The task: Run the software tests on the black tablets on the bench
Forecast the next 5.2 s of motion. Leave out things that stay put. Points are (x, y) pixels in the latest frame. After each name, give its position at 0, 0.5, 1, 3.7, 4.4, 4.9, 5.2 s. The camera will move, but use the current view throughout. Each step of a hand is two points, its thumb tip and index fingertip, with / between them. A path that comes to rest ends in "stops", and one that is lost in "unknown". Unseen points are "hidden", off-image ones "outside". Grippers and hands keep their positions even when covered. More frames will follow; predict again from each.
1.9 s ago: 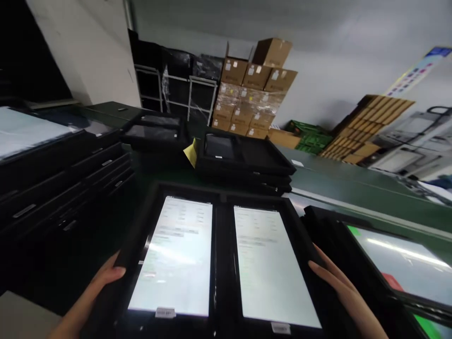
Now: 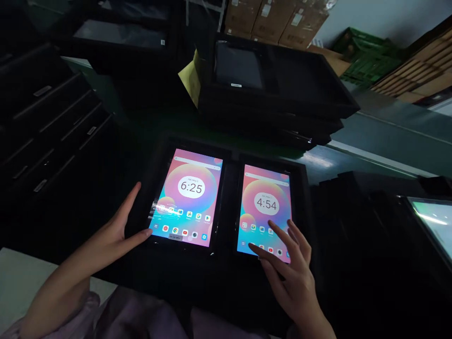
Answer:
left hand: (152, 222)/(136, 183) (151, 213)/(126, 178) (154, 204)/(133, 171) unknown
right hand: (263, 255)/(249, 246) (280, 251)/(266, 243) (302, 211)/(288, 205) (289, 208)/(273, 199) (295, 206)/(281, 199) (259, 204)/(245, 198) (225, 199)/(217, 190)

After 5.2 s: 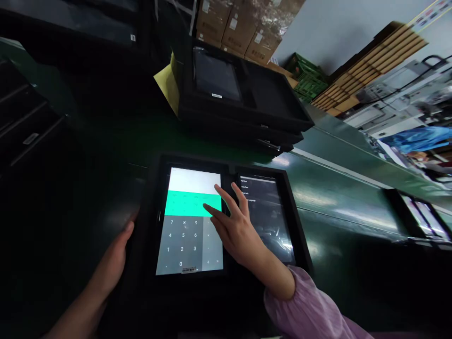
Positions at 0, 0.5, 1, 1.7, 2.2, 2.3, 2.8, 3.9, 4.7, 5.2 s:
left hand: (132, 216)/(147, 209) (143, 212)/(145, 203) (172, 213)/(142, 180) (165, 207)/(141, 182) (159, 200)/(144, 182) (158, 197)/(144, 181) (171, 180)/(155, 160) (167, 177)/(156, 156) (170, 186)/(152, 158) (172, 178)/(153, 151)
right hand: (216, 217)/(205, 207) (222, 215)/(211, 208) (200, 234)/(185, 225) (222, 214)/(210, 207) (256, 201)/(244, 197) (265, 198)/(253, 194) (277, 199)/(263, 194) (260, 206)/(246, 202) (278, 200)/(261, 200) (264, 196)/(253, 189)

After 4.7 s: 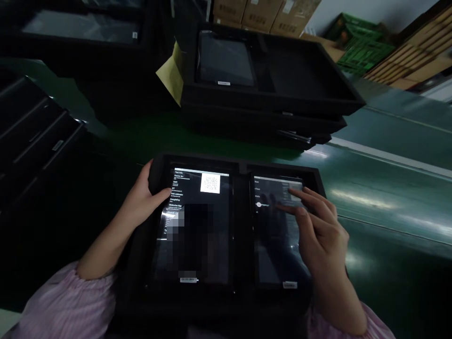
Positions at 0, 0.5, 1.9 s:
left hand: (172, 186)/(156, 157) (174, 178)/(157, 150) (175, 172)/(161, 156)
right hand: (299, 208)/(277, 206) (282, 201)/(268, 191) (287, 205)/(271, 205)

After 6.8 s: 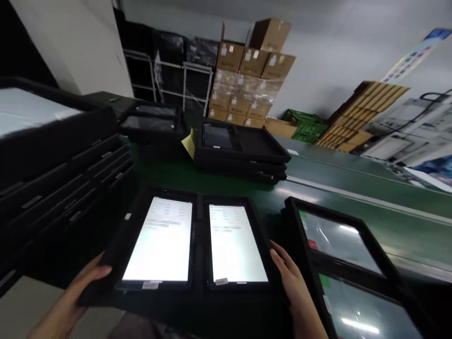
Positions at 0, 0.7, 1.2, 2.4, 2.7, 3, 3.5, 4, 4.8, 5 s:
black foam tray holding two tablets: (200, 245) (217, 223) stops
right hand: (271, 244)/(268, 241) (249, 259)/(271, 234) (250, 237)/(273, 220) (254, 206)/(257, 203) (260, 204)/(261, 202) (266, 204)/(262, 203) (258, 204)/(253, 203) (269, 207)/(261, 205) stops

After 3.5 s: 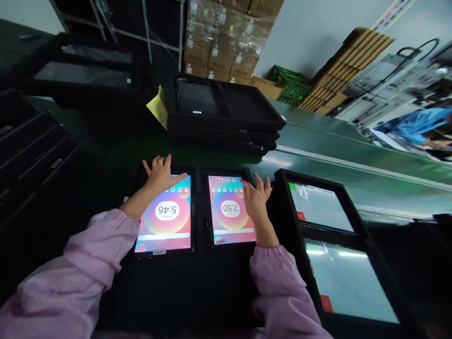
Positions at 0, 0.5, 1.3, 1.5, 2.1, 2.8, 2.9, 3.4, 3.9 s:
left hand: (185, 173)/(168, 155) (185, 173)/(169, 157) (186, 176)/(171, 159) (186, 175)/(171, 158) (177, 174)/(169, 164) (174, 172)/(170, 164) (174, 172)/(169, 164) (173, 168)/(172, 166) (177, 169)/(174, 167)
right hand: (246, 183)/(240, 181) (259, 185)/(249, 182) (257, 185)/(249, 184) (257, 185)/(248, 185) (239, 204)/(229, 210) (232, 210)/(222, 214) (231, 211)/(221, 214) (248, 193)/(239, 194) (248, 191)/(239, 196)

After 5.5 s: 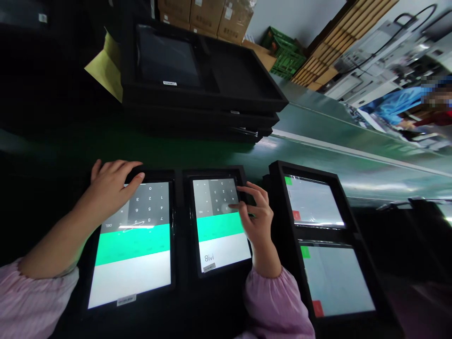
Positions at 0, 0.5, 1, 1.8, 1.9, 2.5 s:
left hand: (141, 173)/(140, 165) (140, 173)/(140, 166) (140, 173)/(142, 166) (120, 168)/(123, 160) (91, 168)/(95, 157) (83, 196)/(100, 180)
right hand: (242, 201)/(229, 211) (250, 200)/(236, 209) (232, 222)/(218, 227) (222, 233)/(209, 235) (227, 233)/(213, 235) (146, 270)/(132, 267)

